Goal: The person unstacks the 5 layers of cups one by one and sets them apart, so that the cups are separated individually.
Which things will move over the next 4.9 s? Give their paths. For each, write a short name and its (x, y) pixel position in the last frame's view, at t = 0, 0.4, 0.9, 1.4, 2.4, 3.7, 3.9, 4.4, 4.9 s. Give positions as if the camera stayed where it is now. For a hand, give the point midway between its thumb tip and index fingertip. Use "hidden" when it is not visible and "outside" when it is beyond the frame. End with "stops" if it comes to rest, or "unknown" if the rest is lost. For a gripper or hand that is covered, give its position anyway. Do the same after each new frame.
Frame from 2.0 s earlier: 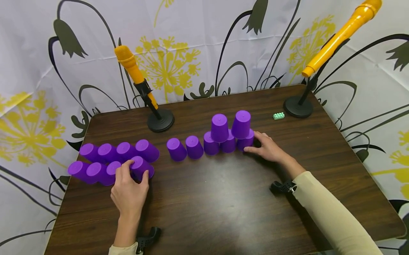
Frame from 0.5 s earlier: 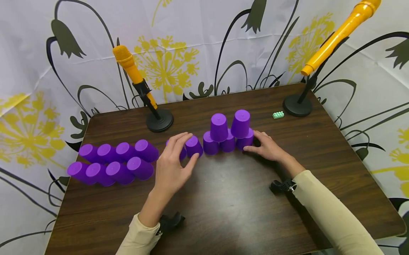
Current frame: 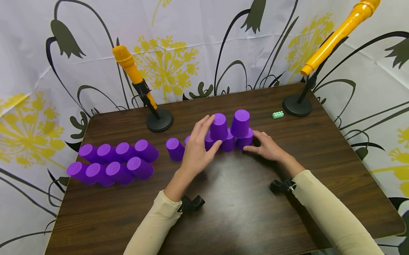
purple plastic cup: (219, 127) (219, 128) (200, 146) (84, 172) (73, 195) (69, 192) stops
left hand: (210, 129) (215, 128) (192, 144) (75, 170) (61, 192) (177, 151) (212, 141) (237, 127) (233, 128)

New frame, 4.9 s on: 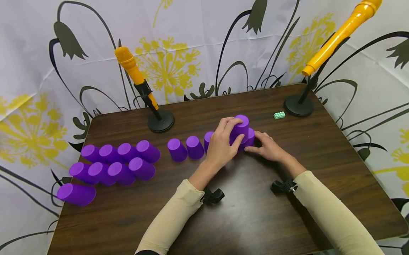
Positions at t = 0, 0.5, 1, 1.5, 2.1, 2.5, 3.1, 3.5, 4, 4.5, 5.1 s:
purple plastic cup: (240, 129) (169, 160) (90, 192) (95, 192) (97, 193) (92, 191) stops
purple plastic cup: (178, 149) (178, 149) (178, 149) (178, 149) (178, 149) (178, 149) (178, 149) (178, 148) (179, 155) (131, 183) (114, 192)
left hand: (234, 128) (158, 160) (81, 188) (86, 189) (85, 190) (86, 189) (167, 155) (172, 150) (170, 155) (120, 185) (103, 190)

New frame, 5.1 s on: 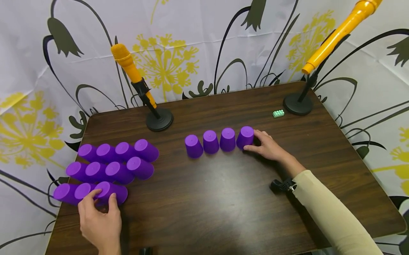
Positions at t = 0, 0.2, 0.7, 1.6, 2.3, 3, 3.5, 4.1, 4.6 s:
purple plastic cup: (194, 146) (194, 146) (194, 146) (194, 146) (194, 146) (157, 181) (134, 189) stops
left hand: (101, 190) (102, 191) (95, 192) (181, 148) (186, 142) (148, 174) (124, 185) (121, 185) (123, 182)

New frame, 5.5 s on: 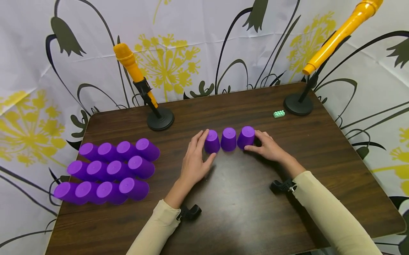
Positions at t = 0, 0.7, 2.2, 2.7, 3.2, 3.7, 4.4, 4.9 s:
purple plastic cup: (212, 141) (189, 158) (163, 164) stops
purple plastic cup: (229, 139) (229, 139) (229, 139) (229, 139) (229, 140) (217, 151) (162, 183) (159, 185)
left hand: (204, 143) (184, 154) (173, 151) (216, 143) (224, 137) (212, 146) (154, 177) (150, 180)

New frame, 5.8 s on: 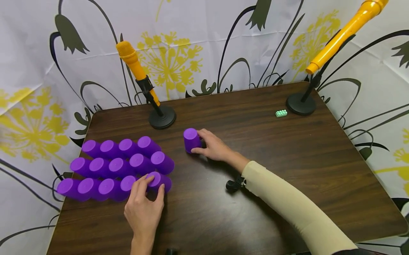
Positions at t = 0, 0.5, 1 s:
purple plastic cup: (192, 140) (171, 144) (170, 144)
right hand: (184, 142) (165, 144) (165, 144)

